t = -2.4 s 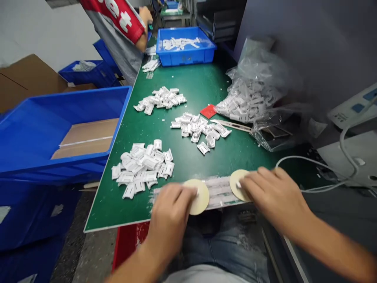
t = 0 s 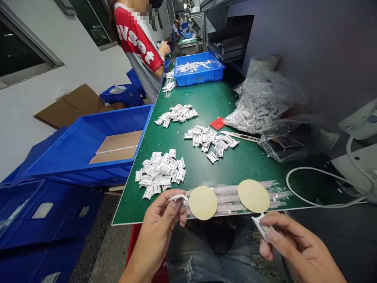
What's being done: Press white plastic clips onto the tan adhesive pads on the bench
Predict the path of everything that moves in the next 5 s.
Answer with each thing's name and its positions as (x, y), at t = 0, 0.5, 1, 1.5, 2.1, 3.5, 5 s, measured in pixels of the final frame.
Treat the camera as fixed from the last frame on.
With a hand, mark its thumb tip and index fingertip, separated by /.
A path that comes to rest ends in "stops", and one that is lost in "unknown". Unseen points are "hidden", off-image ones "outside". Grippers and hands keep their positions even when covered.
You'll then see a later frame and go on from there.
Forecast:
white plastic clip: (178, 199) (195, 187) (201, 182) (203, 197) (210, 198) (187, 195) hidden
white plastic clip: (261, 226) (258, 194) (255, 173) (251, 193) (253, 181) (239, 192) hidden
left hand: (178, 200)/(182, 194) (199, 188)/(197, 176) (201, 184)/(203, 181) (204, 192)/(203, 189) (205, 192)/(204, 189) (190, 195)/(185, 186) (156, 155)/(160, 153)
right hand: (268, 231)/(258, 224) (266, 200)/(255, 192) (253, 179)/(249, 180) (245, 181)/(251, 188) (248, 185)/(255, 190) (241, 186)/(238, 179) (173, 169)/(173, 165)

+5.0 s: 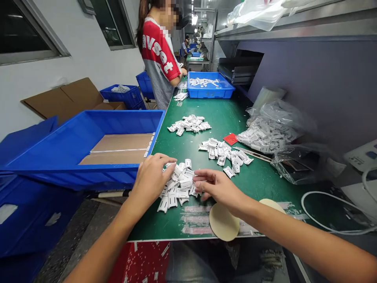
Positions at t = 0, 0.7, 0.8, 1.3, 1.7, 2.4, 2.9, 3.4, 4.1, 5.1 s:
white plastic clip: (229, 171) (229, 171) (231, 172) (213, 178) (201, 195) (202, 215) (211, 218) (226, 223) (225, 207) (222, 230)
white plastic clip: hidden (254, 172) (272, 181) (294, 204) (295, 212) (286, 227) (285, 223) (277, 219) (268, 205) (271, 227)
left hand: (177, 163)/(179, 161) (224, 173)/(230, 167) (226, 173)/(233, 172) (217, 176)/(213, 170) (208, 199)/(202, 188) (204, 215)/(198, 204) (212, 222)/(208, 211) (219, 224)/(227, 221) (222, 220)/(223, 221) (219, 221)/(224, 219)
right hand: (198, 180)/(194, 176) (257, 169)/(256, 169) (279, 175)/(270, 175) (303, 206)/(290, 208) (301, 210)/(289, 211) (286, 227)/(285, 223) (286, 225)/(282, 218) (288, 221)/(277, 215) (278, 214)/(273, 215) (275, 215)/(266, 214)

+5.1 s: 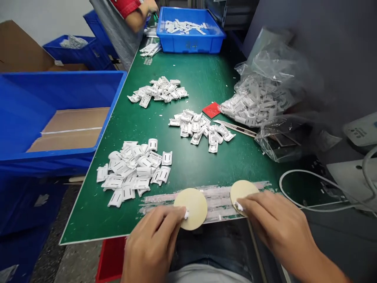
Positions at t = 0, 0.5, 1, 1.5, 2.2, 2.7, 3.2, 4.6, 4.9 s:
white plastic clip: (186, 214) (188, 205) (191, 192) (193, 183) (189, 201) (162, 220) (179, 203) (195, 190) (192, 195)
white plastic clip: (239, 206) (239, 195) (238, 188) (237, 179) (241, 192) (276, 211) (242, 200) (236, 187) (240, 192)
left hand: (182, 206)/(188, 203) (184, 201)/(188, 199) (183, 202)/(187, 199) (184, 202)/(186, 203) (185, 199)/(188, 199) (161, 218)/(158, 215) (176, 206)/(183, 201) (185, 198)/(193, 192) (186, 196)/(191, 191)
right hand: (246, 194)/(238, 192) (244, 187)/(239, 186) (249, 191)/(242, 190) (248, 192)/(246, 195) (249, 191)/(244, 192) (271, 214)/(266, 198) (250, 201)/(241, 195) (245, 193)/(241, 196) (248, 192)/(245, 195)

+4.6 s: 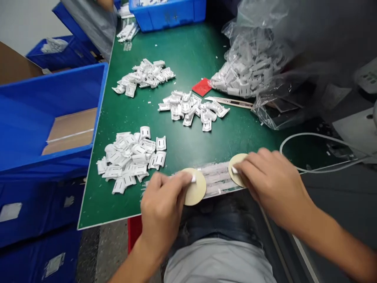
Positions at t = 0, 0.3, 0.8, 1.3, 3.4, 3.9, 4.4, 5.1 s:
white plastic clip: (193, 178) (191, 183) (193, 176) (192, 171) hidden (171, 188) (188, 167) (188, 162)
white plastic clip: (234, 170) (239, 175) (234, 164) (233, 159) (276, 186) (255, 181) (248, 149) (245, 144)
right hand: (243, 174)/(241, 179) (246, 173)/(245, 177) (246, 172)/(243, 176) (245, 173)/(242, 177) (275, 192)/(270, 180) (255, 183)/(247, 177) (245, 160)/(241, 159) (245, 164)/(244, 165)

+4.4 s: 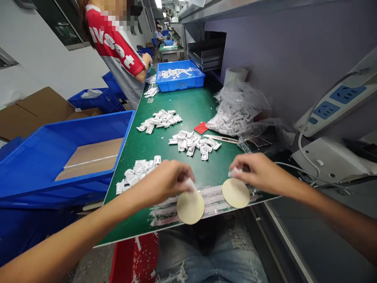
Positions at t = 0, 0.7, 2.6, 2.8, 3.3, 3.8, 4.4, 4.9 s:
white plastic clip: (190, 186) (191, 182) hidden (180, 181) (184, 210) hidden hidden hidden
white plastic clip: (235, 172) (233, 168) hidden (234, 183) (202, 207) (192, 204) hidden hidden
right hand: (233, 180)/(231, 180) (234, 184)/(234, 185) (235, 171)/(235, 173) (232, 181)/(231, 180) (206, 209)/(203, 196) (191, 207)/(191, 199) (171, 169)/(167, 167) (205, 151)/(207, 154)

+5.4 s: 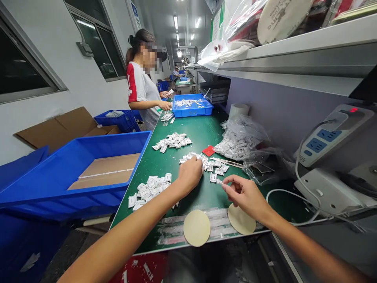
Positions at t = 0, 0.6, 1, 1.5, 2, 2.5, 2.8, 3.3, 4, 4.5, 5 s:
white plastic clip: hidden (204, 176) (186, 199) (186, 211) (177, 233) (181, 232) (182, 227) (197, 221) (199, 221) (202, 211) (199, 222)
white plastic clip: (223, 185) (228, 191) (240, 197) (249, 206) (254, 219) (254, 223) (249, 215) (237, 213) (236, 215) (233, 205) (236, 215)
left hand: (204, 171)/(201, 164) (202, 178)/(201, 177) (187, 198)/(184, 189) (189, 215)/(183, 206) (173, 222)/(180, 230) (176, 224)/(179, 223) (180, 219)/(180, 219) (192, 228)/(196, 221) (194, 225)/(197, 227) stops
right hand: (223, 185)/(222, 188) (231, 196)/(229, 194) (241, 197)/(240, 190) (246, 205)/(241, 199) (251, 220)/(242, 214) (256, 227)/(248, 214) (251, 221)/(244, 210) (245, 218)/(238, 213) (243, 215)/(241, 219) stops

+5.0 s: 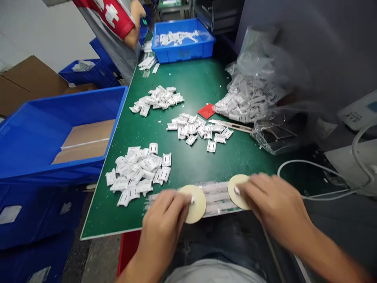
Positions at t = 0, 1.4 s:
white plastic clip: (192, 200) (198, 184)
white plastic clip: (237, 189) (234, 181)

